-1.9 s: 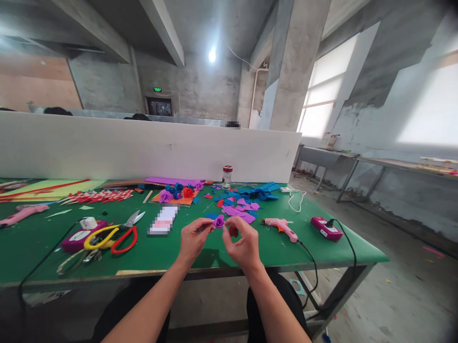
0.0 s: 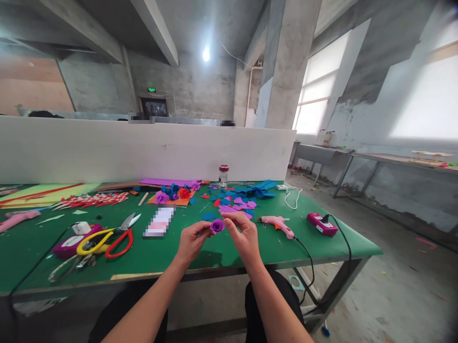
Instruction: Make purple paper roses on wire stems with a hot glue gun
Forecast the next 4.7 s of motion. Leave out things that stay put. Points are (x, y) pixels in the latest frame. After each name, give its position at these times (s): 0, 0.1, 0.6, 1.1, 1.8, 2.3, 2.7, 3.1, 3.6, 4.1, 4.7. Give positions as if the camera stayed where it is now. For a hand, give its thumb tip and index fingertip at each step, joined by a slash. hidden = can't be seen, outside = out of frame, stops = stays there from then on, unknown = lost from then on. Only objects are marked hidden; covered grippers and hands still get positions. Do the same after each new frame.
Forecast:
right hand: (210, 217)/(205, 215) (205, 220)/(203, 215) (205, 219)/(201, 223) (206, 220)/(202, 225) (208, 218)/(205, 223) (208, 218)/(205, 221) (210, 217)/(206, 218) (211, 218)/(208, 222) (209, 222)/(203, 217) (208, 221)/(205, 226) (213, 214)/(207, 225)

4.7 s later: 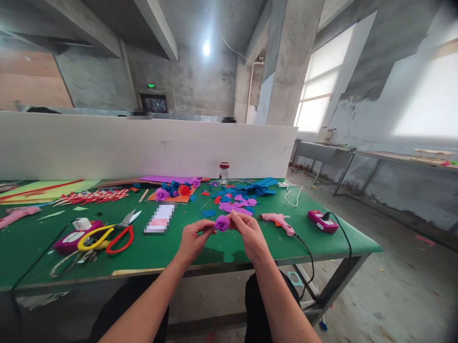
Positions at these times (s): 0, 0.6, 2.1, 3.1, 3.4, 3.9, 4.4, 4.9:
purple paper rose on a wire stem: (222, 223) (222, 223) (213, 218) (216, 220) (221, 227) (222, 227) (222, 229) (217, 221)
right hand: (214, 211)/(207, 222) (209, 216)/(208, 224) (211, 212)/(204, 216) (206, 218)/(206, 224) (211, 215)/(206, 223) (209, 220)/(206, 223) (207, 220)/(205, 227) (216, 210)/(205, 211)

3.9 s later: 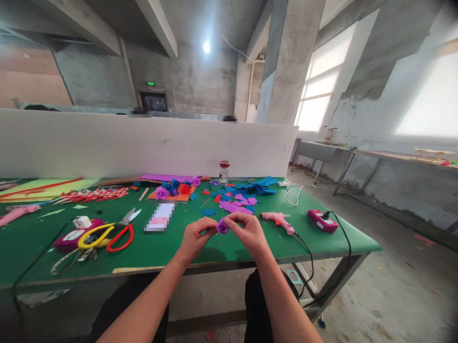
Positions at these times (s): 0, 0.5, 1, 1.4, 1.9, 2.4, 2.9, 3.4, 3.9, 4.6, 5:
purple paper rose on a wire stem: (223, 226) (222, 227) (217, 219) (214, 218) (217, 219) (220, 223) (221, 222) (218, 219) stops
right hand: (209, 218)/(206, 222) (207, 219)/(205, 226) (217, 209)/(205, 210) (207, 213)/(201, 215) (210, 211)/(204, 214) (207, 215)/(203, 222) (213, 209)/(205, 220) (210, 213)/(207, 219) (211, 213)/(208, 221) stops

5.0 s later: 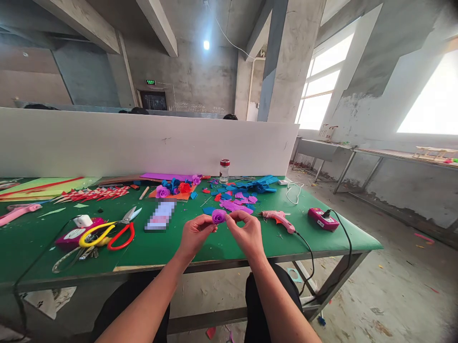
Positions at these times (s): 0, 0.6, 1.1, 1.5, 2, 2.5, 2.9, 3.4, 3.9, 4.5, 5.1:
purple paper rose on a wire stem: (218, 217) (208, 212) (213, 217) (215, 218) (203, 209) (192, 206) (204, 200) (214, 199) (209, 203) (204, 199) (204, 200)
left hand: (202, 224)/(202, 223) (196, 217)/(195, 217) (197, 221)/(198, 221) (200, 223)/(200, 223) (192, 216)/(191, 218) (185, 214)/(183, 215) (197, 209)/(194, 211) (207, 208)/(207, 209) (203, 211)/(200, 215) (197, 208)/(197, 208) (198, 207)/(196, 207)
right hand: (210, 215)/(209, 221) (207, 215)/(205, 211) (198, 222)/(196, 216) (197, 224)/(198, 215) (204, 217)/(202, 212) (195, 225)/(192, 225) (204, 210)/(201, 210) (204, 205)/(203, 207) (203, 209)/(199, 209) (196, 215)/(197, 222) (238, 207)/(237, 208)

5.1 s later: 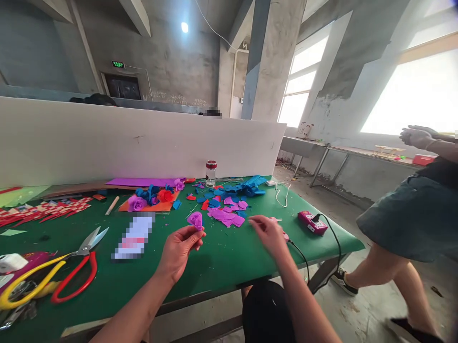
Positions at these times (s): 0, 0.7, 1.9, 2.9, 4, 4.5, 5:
pink hot glue gun: (283, 232) (258, 210) (221, 218) (222, 219) (261, 211) (269, 222) (265, 224)
right hand: (233, 222)/(231, 222) (248, 217)/(247, 214) (210, 227)/(208, 230) (213, 228)/(214, 234) (246, 212)/(248, 216) (252, 215)/(258, 214) (180, 236)/(182, 228)

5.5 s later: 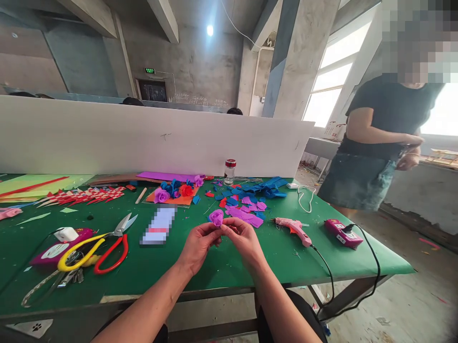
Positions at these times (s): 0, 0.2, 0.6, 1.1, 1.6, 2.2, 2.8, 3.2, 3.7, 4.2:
right hand: (206, 223)/(203, 221) (218, 216)/(210, 214) (214, 221)/(212, 224) (217, 219)/(215, 231) (205, 229)/(204, 225) (226, 218)/(223, 222) (207, 229)/(206, 228) (213, 225)/(214, 231) (216, 225)/(220, 230) (221, 223)/(228, 240)

